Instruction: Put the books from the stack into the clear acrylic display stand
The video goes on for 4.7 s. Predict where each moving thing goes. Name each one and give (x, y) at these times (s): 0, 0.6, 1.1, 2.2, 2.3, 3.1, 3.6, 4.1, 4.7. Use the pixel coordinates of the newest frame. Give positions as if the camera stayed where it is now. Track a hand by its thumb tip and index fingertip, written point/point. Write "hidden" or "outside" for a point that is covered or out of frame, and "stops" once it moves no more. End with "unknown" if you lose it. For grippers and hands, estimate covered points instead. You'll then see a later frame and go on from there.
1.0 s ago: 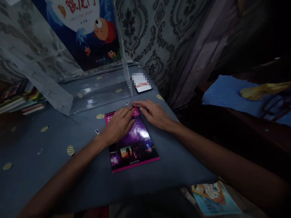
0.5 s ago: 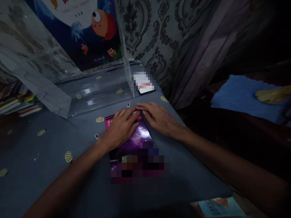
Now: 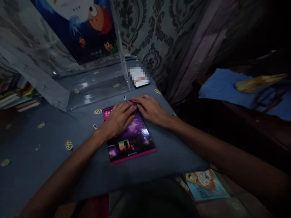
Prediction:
purple and pink book: (128, 132) (127, 129) (127, 130) (124, 132) (125, 131) (126, 130) (126, 131) (120, 125) (116, 106)
left hand: (135, 115)/(138, 108) (136, 153)/(152, 150) (136, 157)/(152, 154) (124, 144)/(131, 132) (118, 135)/(123, 123) (109, 126)/(107, 113) (108, 124)/(110, 117) (98, 117)/(100, 108) (98, 113)/(97, 98)
right hand: (137, 105)/(130, 100) (144, 124)/(135, 119) (164, 162)/(149, 153) (144, 147)/(135, 132) (139, 143)/(131, 127) (127, 124)/(127, 111) (129, 123)/(126, 107) (133, 110)/(128, 106) (138, 104)/(133, 97)

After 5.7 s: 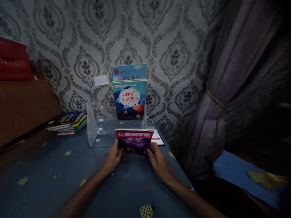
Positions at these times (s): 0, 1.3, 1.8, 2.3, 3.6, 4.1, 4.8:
purple and pink book: (134, 142) (134, 114) (132, 109) (135, 109) (133, 104) (134, 99) (131, 105)
left hand: (123, 147)/(122, 138) (118, 115)/(121, 113) (119, 115)/(120, 111) (120, 114)/(120, 110) (118, 109)/(117, 104) (120, 110)/(118, 103) (120, 114)/(119, 113)
right hand: (148, 148)/(145, 144) (144, 112)/(142, 110) (142, 113)/(141, 114) (143, 112)/(142, 110) (144, 107)/(141, 105) (144, 106)/(141, 105) (143, 110)/(143, 113)

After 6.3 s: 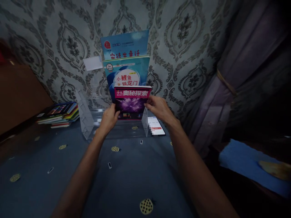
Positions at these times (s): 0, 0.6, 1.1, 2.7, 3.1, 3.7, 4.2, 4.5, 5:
dark blue book with black back cover: (57, 110) (57, 110) (57, 110) (56, 111) (56, 111) (50, 114) (49, 120) (46, 134) (49, 143)
left hand: (118, 111)/(118, 108) (118, 110)/(116, 107) (118, 110)/(116, 108) (70, 110)/(67, 112) (68, 111)/(67, 113) (63, 120)/(62, 118) (55, 134)/(60, 125) (55, 145)/(60, 138) (53, 151)/(60, 146)
right hand: (145, 104)/(143, 104) (146, 101)/(143, 99) (145, 100)/(143, 99) (136, 133)/(141, 115) (125, 157)/(119, 147) (125, 156)/(118, 149) (124, 156)/(117, 152) (124, 156)/(116, 153) (124, 157)/(117, 156)

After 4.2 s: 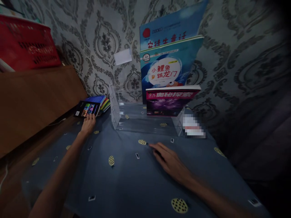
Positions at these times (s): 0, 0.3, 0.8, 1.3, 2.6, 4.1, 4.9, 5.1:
dark blue book with black back cover: (87, 110) (86, 120) (88, 128) (90, 142) (169, 178) stops
left hand: (91, 121)/(94, 114) (91, 131)/(95, 125) (91, 135)/(94, 132) (92, 154)/(98, 147) (145, 210)/(165, 206) (150, 156)/(157, 151) stops
right hand: (154, 151)/(146, 146) (154, 152)/(145, 147) (154, 152)/(146, 149) (154, 153)/(146, 150) (160, 149)/(154, 146) (158, 155)/(152, 148) (169, 154)/(165, 148) (170, 153)/(166, 147)

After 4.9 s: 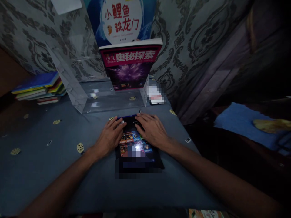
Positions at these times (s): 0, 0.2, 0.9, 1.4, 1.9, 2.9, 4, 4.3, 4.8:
dark blue book with black back cover: (138, 144) (137, 143) (135, 142) (136, 142) (136, 142) (135, 145) (137, 153) stops
left hand: (122, 130)/(127, 124) (121, 129)/(127, 123) (122, 129)/(128, 123) (128, 131)/(134, 126) (142, 139)/(149, 133) (145, 172)/(156, 161) (125, 216)/(132, 162) (127, 196)/(132, 162) (123, 179)/(130, 158)
right hand: (137, 123)/(134, 119) (138, 122)/(135, 118) (144, 130)/(138, 122) (151, 138)/(142, 133) (157, 148)/(148, 145) (165, 173)/(154, 165) (164, 192)/(153, 170) (165, 189)/(155, 172) (145, 193)/(131, 167)

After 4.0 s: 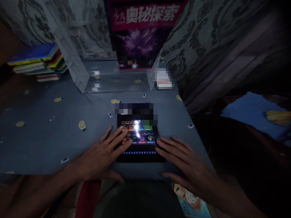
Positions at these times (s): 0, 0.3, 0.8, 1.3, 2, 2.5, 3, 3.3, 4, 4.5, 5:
dark blue book with black back cover: (139, 133) (139, 133) (139, 134) (138, 134) (144, 153) (168, 143) (142, 125) (142, 124) (144, 126) (143, 125) (142, 124)
left hand: (123, 182)/(133, 140) (125, 168)/(133, 140) (123, 155)/(131, 136) (121, 148)/(131, 138) (124, 158)/(132, 138) (118, 150)/(132, 131) (130, 120)/(123, 115) (121, 109)/(122, 107) (124, 109)/(128, 102) (124, 109)/(127, 102) (142, 109)/(149, 104)
right hand: (161, 167)/(153, 148) (162, 164)/(154, 150) (142, 166)/(132, 144) (144, 170)/(131, 153) (165, 187)/(145, 179) (196, 143)/(182, 129) (145, 94)/(146, 96) (148, 95)/(149, 89) (128, 118)/(127, 105) (153, 105)/(147, 101) (159, 99)/(151, 95)

